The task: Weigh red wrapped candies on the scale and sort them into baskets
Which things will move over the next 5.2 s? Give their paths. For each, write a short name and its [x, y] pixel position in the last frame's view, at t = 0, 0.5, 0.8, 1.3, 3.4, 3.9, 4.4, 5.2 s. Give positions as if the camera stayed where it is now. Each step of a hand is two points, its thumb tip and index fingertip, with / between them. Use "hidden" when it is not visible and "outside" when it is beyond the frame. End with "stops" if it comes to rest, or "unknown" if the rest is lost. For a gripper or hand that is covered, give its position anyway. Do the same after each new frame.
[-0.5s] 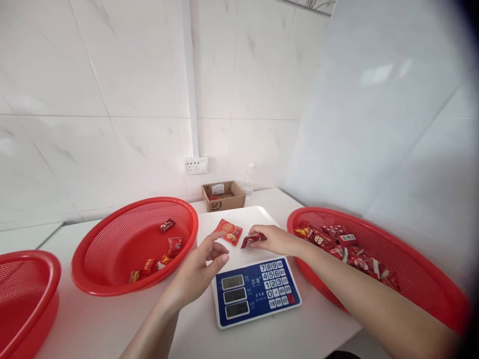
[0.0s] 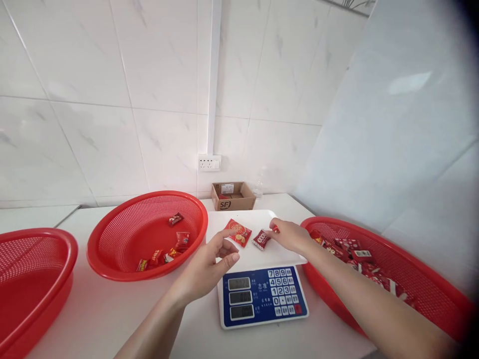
square red and gold snack packet: [239, 232] [237, 233] [232, 234] [223, 236] [230, 234] stops
dark red candy with white lettering: [262, 238] [255, 225] [245, 227] [241, 238] [245, 239] stops
left hand: [237, 253]/[238, 233] [237, 256]/[239, 234] [234, 253]/[236, 233] [235, 265]/[235, 243] [240, 263]/[239, 247] [242, 264]/[243, 248] [244, 268]/[248, 251] [243, 259]/[240, 238]
right hand: [264, 231]/[269, 232] [259, 232]/[248, 226] [250, 232]/[237, 226] [249, 239]/[237, 227] unknown

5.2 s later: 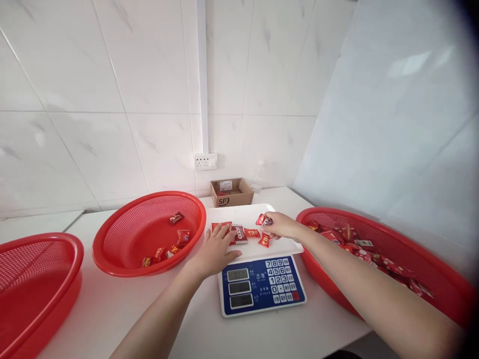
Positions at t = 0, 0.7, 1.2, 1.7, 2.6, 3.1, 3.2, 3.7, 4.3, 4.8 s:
small red candy with yellow lettering: [265, 239] [251, 230] stops
red candy with white patterned label: [263, 219] [259, 220] [259, 221] [259, 221] [263, 224] [260, 230] stops
flat orange-red candy: [252, 233] [252, 233] [253, 234] [277, 229] [278, 233] [278, 235] [279, 235] [256, 238] [248, 247] [248, 247]
right hand: [259, 229]/[262, 225] [265, 221]/[259, 216] [251, 238]/[248, 234] [274, 227]/[276, 222] [265, 227]/[256, 221] [273, 236]/[265, 227] [278, 239]/[268, 231] [255, 242]/[244, 236] [254, 238]/[246, 233] [350, 251]/[345, 253]

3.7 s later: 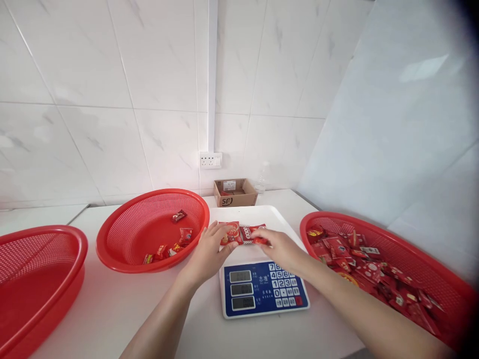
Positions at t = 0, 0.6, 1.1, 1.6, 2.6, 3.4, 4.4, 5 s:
flat orange-red candy: [260, 240] [252, 249] stops
red candy with white dots: hidden hidden hidden hidden [341, 256] [263, 250] stops
round red plastic basket: [31, 282] [31, 282] [31, 282] [31, 282] [31, 282] [31, 282] [31, 282] [119, 220]
left hand: [235, 243]/[236, 230] [227, 240]/[228, 229] [224, 234]/[224, 225] [229, 237]/[227, 230] [228, 240]/[231, 230] [228, 240]/[232, 232] [223, 235]/[226, 226] [129, 239]/[117, 234]
right hand: [260, 244]/[248, 238] [259, 240]/[251, 235] [357, 258]/[352, 260] [367, 276]/[357, 269] [339, 257]/[341, 260] [262, 242]/[256, 238] [351, 283]/[344, 272] [336, 285]/[330, 270]

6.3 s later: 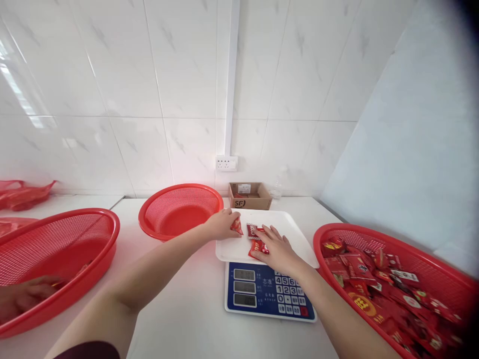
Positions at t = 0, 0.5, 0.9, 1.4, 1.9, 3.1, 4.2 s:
square red and gold snack packet: [237, 225] [193, 223] stops
dark red candy with white lettering: [252, 230] [250, 227] hidden hidden hidden [205, 219] [207, 217]
flat orange-red candy: [255, 246] [258, 243] [259, 241] [257, 238] [246, 219] [167, 224] [167, 224]
red candy with white dots: [264, 248] [265, 245] [263, 235] [261, 224] [259, 214] [187, 205] [187, 205]
left hand: [241, 236]/[239, 217] [238, 233]/[246, 219] [246, 226]/[253, 222] [213, 222]/[216, 215] [209, 231]/[212, 224] [201, 231]/[212, 228] [245, 244]/[248, 236]
right hand: [252, 251]/[255, 230] [255, 247]/[256, 226] [257, 245]/[256, 228] [256, 240]/[253, 231] [247, 213]/[248, 215] [233, 197]/[234, 185] [348, 267]/[344, 255]

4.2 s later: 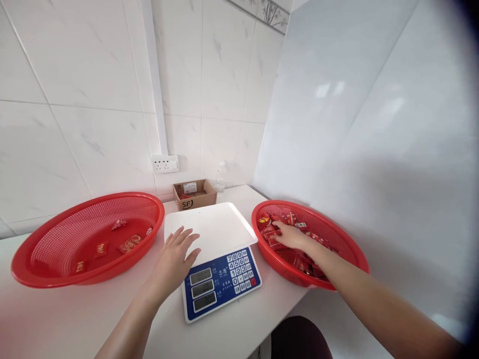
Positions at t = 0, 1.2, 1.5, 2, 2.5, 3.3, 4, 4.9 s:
red and white candy packet: [271, 233] [184, 230] [184, 230] [184, 230] [185, 228] [185, 228] [184, 229] [189, 229]
large red and yellow snack packet: hidden hidden hidden [284, 204] [205, 227] [206, 223] [204, 233] [206, 233]
small orange-red candy with gold lettering: hidden hidden hidden hidden [220, 204] [225, 240] hidden hidden
right hand: [275, 235]/[272, 227] [296, 253]/[284, 239] [290, 246]/[281, 238] [276, 204]/[274, 203] [216, 205]/[215, 203] [213, 220]/[209, 223] [208, 241]/[200, 232] [222, 214]/[219, 203]

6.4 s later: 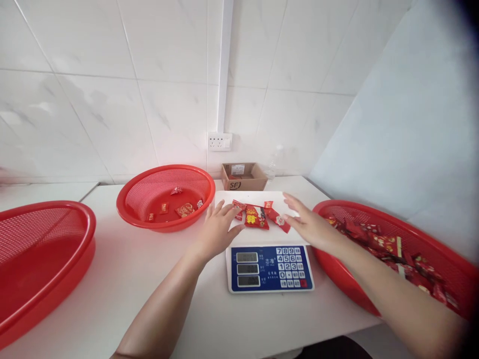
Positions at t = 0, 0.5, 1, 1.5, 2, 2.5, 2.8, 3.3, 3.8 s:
red candy with white rectangular label: hidden hidden hidden hidden [355, 244] [286, 210] [269, 211] stops
right hand: [282, 214]/[282, 194] [339, 234]/[341, 215] [359, 257]/[359, 255] [367, 246]/[360, 242] [355, 241]/[350, 244] [286, 208]/[280, 207] [273, 208]/[268, 202] [360, 278]/[350, 268] [365, 291]/[356, 271]

